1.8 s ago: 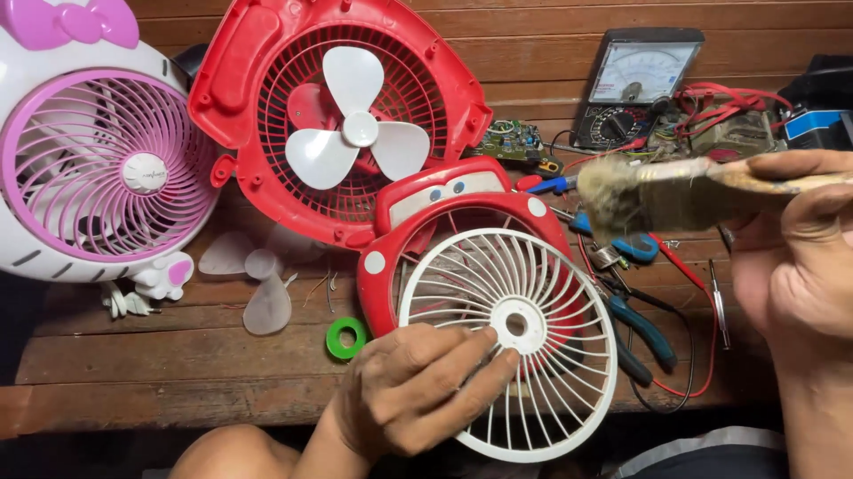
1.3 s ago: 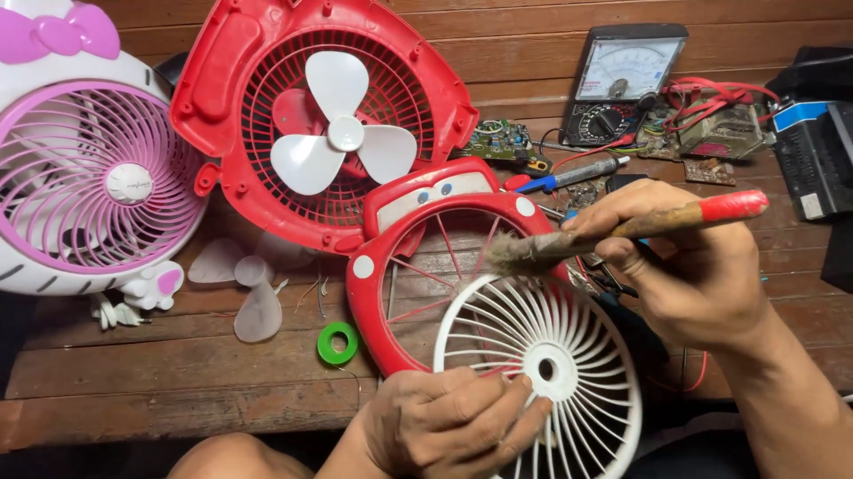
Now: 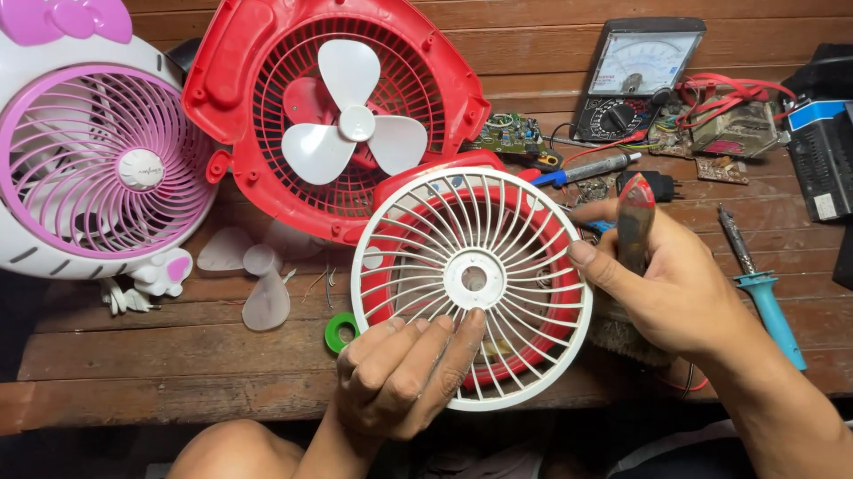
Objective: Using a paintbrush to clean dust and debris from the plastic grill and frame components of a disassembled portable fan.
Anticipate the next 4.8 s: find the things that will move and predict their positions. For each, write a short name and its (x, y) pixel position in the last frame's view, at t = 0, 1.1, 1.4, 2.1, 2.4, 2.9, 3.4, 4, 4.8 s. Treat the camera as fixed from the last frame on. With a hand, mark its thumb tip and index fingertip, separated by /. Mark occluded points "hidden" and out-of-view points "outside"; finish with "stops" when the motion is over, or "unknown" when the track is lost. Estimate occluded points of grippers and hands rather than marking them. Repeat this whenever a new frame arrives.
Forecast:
white round fan grill: (473, 283) (441, 228) (405, 206) (385, 199) (418, 217) (415, 222) (422, 224) (434, 232) (475, 257)
paintbrush with red-tipped wooden handle: (632, 266) (667, 233) (642, 224) (571, 372) (541, 335) (539, 380) (665, 246) (627, 304) (640, 318)
left hand: (470, 336)/(482, 316) (367, 272)/(362, 230) (356, 267)/(349, 228) (339, 267)/(337, 227) (378, 274)/(383, 236) (372, 276)/(376, 238) (386, 288)/(390, 255) (402, 293)/(402, 258) (436, 302)/(451, 274)
right hand: (574, 247)/(568, 224) (679, 196)/(628, 195) (731, 294)/(684, 188) (536, 400)/(512, 353) (516, 388)/(507, 335) (510, 422)/(495, 371) (670, 240)/(687, 225) (598, 293)/(601, 279) (601, 339)/(602, 304)

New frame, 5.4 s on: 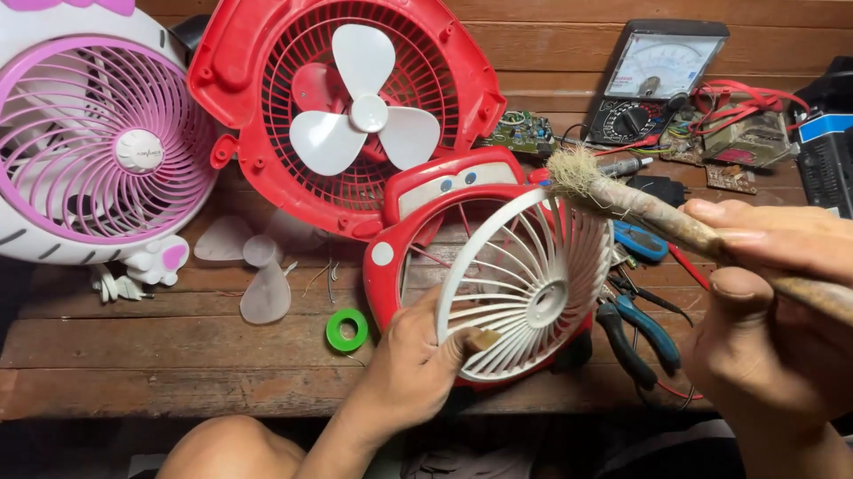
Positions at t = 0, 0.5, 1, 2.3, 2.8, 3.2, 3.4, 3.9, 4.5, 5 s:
white round fan grill: (530, 287) (511, 274) (454, 231) (497, 275) (473, 254) (463, 249) (461, 246) (473, 244) (478, 249) (472, 251)
paintbrush with red-tipped wooden handle: (706, 242) (632, 336) (791, 216) (627, 297) (633, 254) (655, 247) (701, 233) (701, 265) (643, 344) (653, 310)
left hand: (468, 331)/(494, 327) (464, 342)/(487, 356) (381, 281)/(402, 312) (455, 308)/(464, 312) (441, 295)/(447, 261) (431, 285)/(436, 252) (438, 284)/(449, 258) (467, 294)/(467, 257) (471, 300)/(478, 274) (446, 297)/(462, 292)
right hand: (705, 298)/(705, 253) (598, 380)/(607, 326) (852, 196)/(835, 167) (588, 255)/(584, 214) (623, 274)/(644, 216) (646, 257)/(657, 226) (688, 224)/(698, 195) (704, 264)/(700, 245) (592, 346)/(605, 300) (625, 327)/(624, 283)

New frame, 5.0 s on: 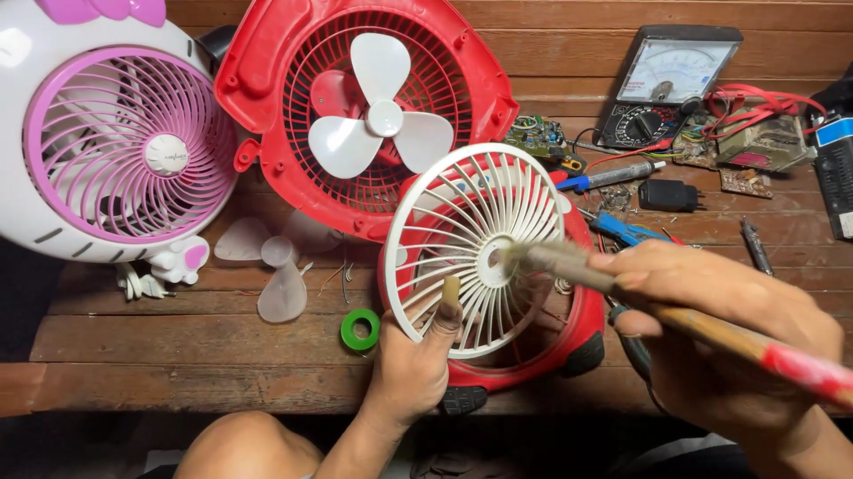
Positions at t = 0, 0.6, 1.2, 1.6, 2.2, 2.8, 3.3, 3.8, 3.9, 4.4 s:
white round fan grill: (481, 253) (483, 257) (482, 250) (483, 250) (387, 215) (304, 209) (220, 324) (273, 292) (274, 291) (289, 286)
paintbrush with red-tipped wooden handle: (660, 309) (619, 329) (642, 351) (629, 355) (696, 233) (659, 235) (652, 236) (655, 239) (657, 240) (659, 245)
left hand: (455, 297)/(471, 293) (460, 293)/(467, 294) (468, 298)/(474, 268) (462, 294)/(466, 262) (326, 267)/(353, 221) (255, 274)/(270, 213) (179, 384)/(171, 332) (231, 310)/(222, 334) (246, 304)/(208, 342) (263, 300)/(209, 335)
right hand: (632, 325)/(630, 283) (582, 340)/(595, 297) (600, 350)/(596, 313) (595, 363)/(588, 315) (691, 201)/(713, 218) (645, 214)/(668, 199) (637, 217)/(654, 201) (642, 219)/(658, 203) (643, 219)/(659, 205) (649, 225)/(661, 210)

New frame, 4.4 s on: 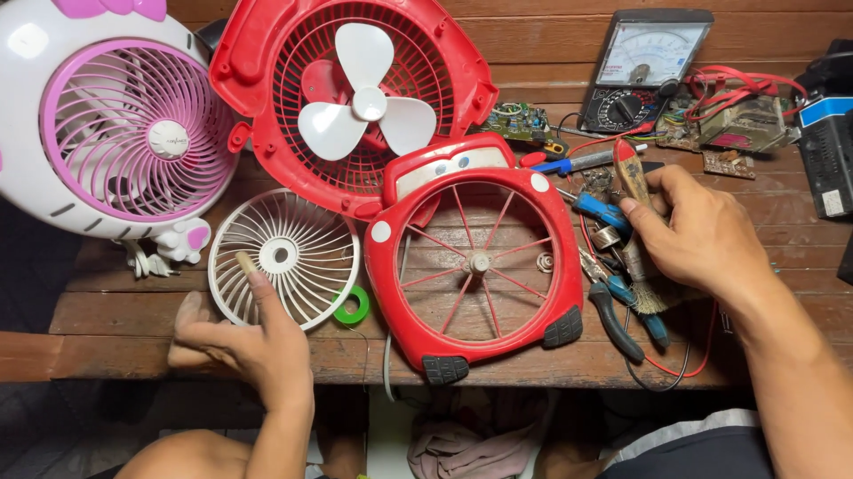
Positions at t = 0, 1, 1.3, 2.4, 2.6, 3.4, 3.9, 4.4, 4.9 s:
paintbrush with red-tipped wooden handle: (642, 224) (651, 216) (661, 219) (735, 228) (710, 232) (693, 216) (662, 207) (678, 205) (702, 199)
red car-faced fan front frame: (475, 254) (475, 254) (479, 253) (473, 220) (481, 225) (491, 225) (476, 230) (468, 226) (458, 233)
left hand: (259, 269)/(210, 301) (407, 286)/(351, 263) (420, 268)/(366, 265) (416, 257)/(408, 223) (425, 259)/(429, 235) (432, 264)/(439, 240) (421, 259)/(426, 230) (411, 254)/(410, 224) (406, 257)/(386, 235)
right hand: (631, 203)/(645, 190) (639, 201)/(653, 183) (651, 204)/(664, 182) (744, 206)/(768, 205) (737, 263)/(726, 243) (684, 227)/(717, 200) (639, 206)/(657, 195) (660, 203)/(690, 191) (680, 180)/(705, 175)

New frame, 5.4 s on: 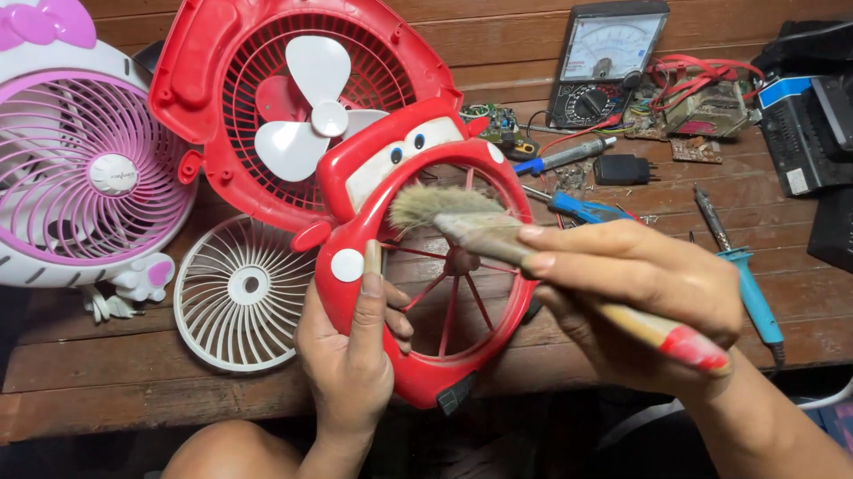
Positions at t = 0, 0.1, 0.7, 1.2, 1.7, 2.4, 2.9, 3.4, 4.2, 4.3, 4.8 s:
paintbrush with red-tipped wooden handle: (560, 273) (527, 285) (554, 279) (515, 306) (621, 206) (656, 200) (514, 265) (516, 244) (604, 246) (607, 228) (559, 262)
red car-faced fan front frame: (433, 253) (435, 252) (430, 265) (437, 265) (424, 260) (357, 216) (394, 233) (397, 236) (367, 209) (377, 206) (394, 202)
left hand: (371, 276)/(371, 243) (379, 279)/(369, 243) (352, 289)/(373, 277) (362, 292)/(369, 254) (349, 314)/(362, 276) (270, 307)/(261, 262) (335, 290)/(336, 251) (328, 295)/(336, 255) (343, 318)/(318, 293) (344, 325)/(316, 290) (356, 336)/(341, 308)
right hand: (543, 283)/(537, 268) (522, 308)/(512, 295) (542, 306)/(537, 289) (544, 345)/(514, 316) (615, 203)/(622, 205) (656, 167)/(660, 184) (511, 305)/(506, 279) (530, 279)/(510, 260) (596, 215)/(592, 232) (599, 207)/(595, 215) (550, 225)/(550, 241)

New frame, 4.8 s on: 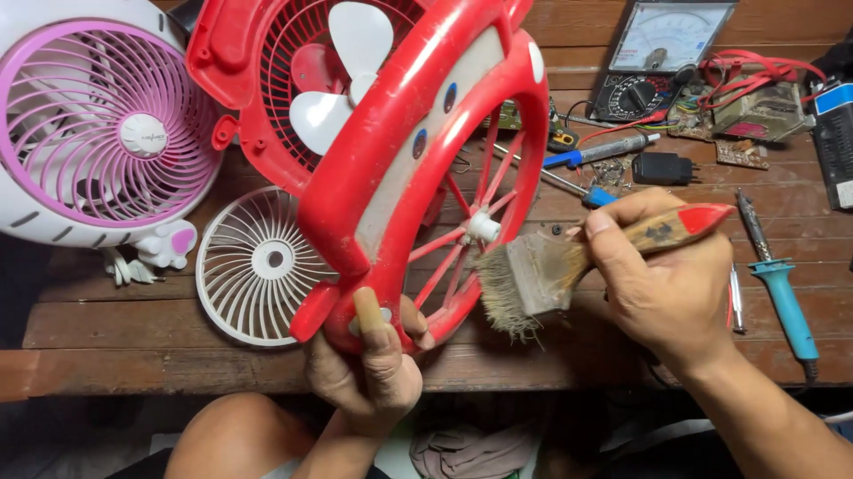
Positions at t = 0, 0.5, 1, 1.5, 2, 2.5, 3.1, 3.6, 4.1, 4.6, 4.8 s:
paintbrush with red-tipped wooden handle: (600, 255) (614, 294) (624, 250) (627, 314) (654, 270) (652, 296) (558, 332) (617, 337) (637, 271) (631, 263) (662, 201)
red car-faced fan front frame: (433, 180) (388, 173) (355, 158) (344, 168) (397, 180) (437, 209) (439, 219) (442, 213) (478, 243) (473, 245) (482, 246)
left hand: (385, 317)/(370, 287) (318, 265)/(301, 219) (248, 246)/(233, 204) (250, 249)/(237, 210) (285, 243)/(279, 199) (335, 238)/(338, 198) (350, 257)/(356, 214) (352, 269)/(357, 225) (397, 234)/(418, 207) (390, 235)/(412, 204) (379, 232)/(399, 200)
right hand: (594, 217)/(592, 233) (604, 321)/(600, 283) (602, 260)/(618, 245) (607, 352)/(606, 326) (708, 317)/(706, 278) (644, 359)/(651, 328) (544, 330)/(555, 315) (598, 313)/(602, 309) (729, 307)/(697, 255) (620, 268)/(647, 237) (705, 227)/(736, 200)

